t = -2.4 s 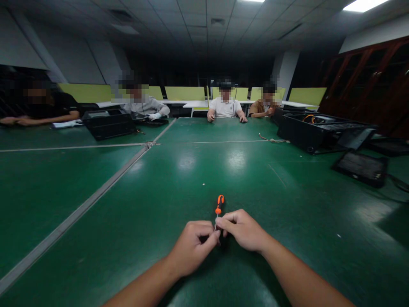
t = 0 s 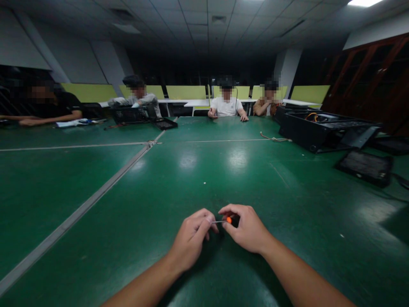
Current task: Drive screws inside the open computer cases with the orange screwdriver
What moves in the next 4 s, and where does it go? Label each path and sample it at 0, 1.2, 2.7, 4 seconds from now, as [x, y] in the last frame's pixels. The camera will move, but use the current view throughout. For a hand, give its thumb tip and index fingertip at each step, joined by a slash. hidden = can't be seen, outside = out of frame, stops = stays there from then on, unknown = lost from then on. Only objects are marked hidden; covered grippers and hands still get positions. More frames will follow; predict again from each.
left hand: [212, 218]/[217, 236] [216, 219]/[220, 222] [217, 220]/[214, 236] [215, 220]/[211, 235]

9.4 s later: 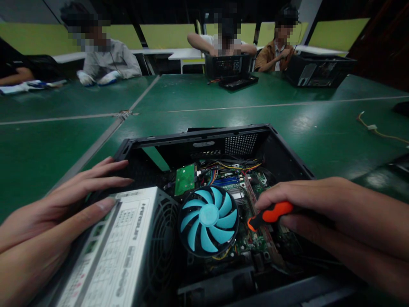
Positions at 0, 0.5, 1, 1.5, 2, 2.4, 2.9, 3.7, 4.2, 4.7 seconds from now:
orange and black screwdriver: hidden hidden [160, 285] [155, 292] [145, 203] [167, 197] [172, 184] outside outside [120, 277]
black computer case panel: [208, 129] [208, 129] [208, 129] [208, 129] [208, 129] [208, 129] [208, 129] [222, 142] [238, 158] [132, 148]

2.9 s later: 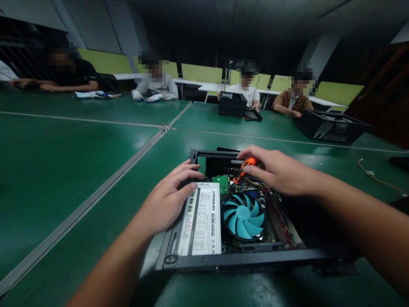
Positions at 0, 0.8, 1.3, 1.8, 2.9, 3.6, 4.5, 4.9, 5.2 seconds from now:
orange and black screwdriver: [240, 176] [393, 299] outside [183, 238] [262, 223] [263, 226] stops
open black computer case with teal fan: [249, 213] [312, 263] [253, 301] [85, 176] [74, 186] stops
black computer case panel: [228, 149] [246, 161] [265, 173] [187, 153] [116, 157] stops
left hand: [200, 184]/[205, 181] [278, 233]/[255, 225] [243, 221]/[228, 224] [135, 169]/[116, 171] [249, 244]/[242, 249] [248, 247]/[238, 255] [248, 248]/[238, 257] stops
right hand: [249, 167]/[244, 162] [343, 233]/[315, 208] [280, 280]/[266, 223] [170, 227]/[179, 186] [268, 206]/[263, 207] [268, 208]/[262, 208] stops

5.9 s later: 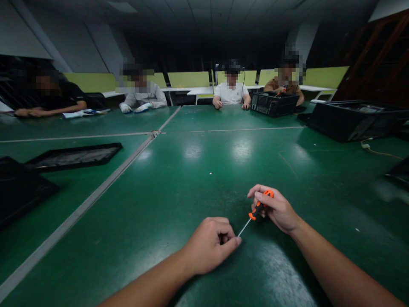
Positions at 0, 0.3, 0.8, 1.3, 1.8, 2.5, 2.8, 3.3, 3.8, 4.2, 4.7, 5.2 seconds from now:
left hand: [241, 241]/[233, 252] [240, 241]/[231, 251] [240, 242]/[231, 252] [240, 243]/[231, 253] [241, 244]/[232, 254] [240, 244]/[232, 253] [240, 244]/[232, 254] [244, 248]/[229, 248] stops

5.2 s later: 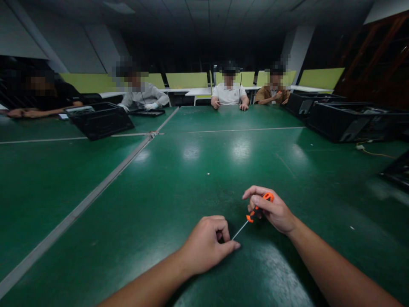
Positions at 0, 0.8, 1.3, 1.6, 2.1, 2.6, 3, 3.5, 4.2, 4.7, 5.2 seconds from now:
orange and black screwdriver: [251, 217] [250, 218] [243, 213] [248, 216] [249, 218] [247, 215] [243, 205] [244, 209] [246, 212] [243, 212] [243, 215]
left hand: [240, 248]/[224, 248] [238, 245]/[226, 245] [237, 241]/[229, 245] [237, 239]/[224, 242] [235, 238]/[226, 240] [235, 232]/[229, 236] [233, 225]/[233, 235] [231, 223]/[226, 232] [232, 224]/[231, 233] [231, 224]/[225, 236] [233, 227]/[221, 237]
right hand: [251, 198]/[244, 199] [250, 204]/[244, 202] [249, 209]/[244, 204] stops

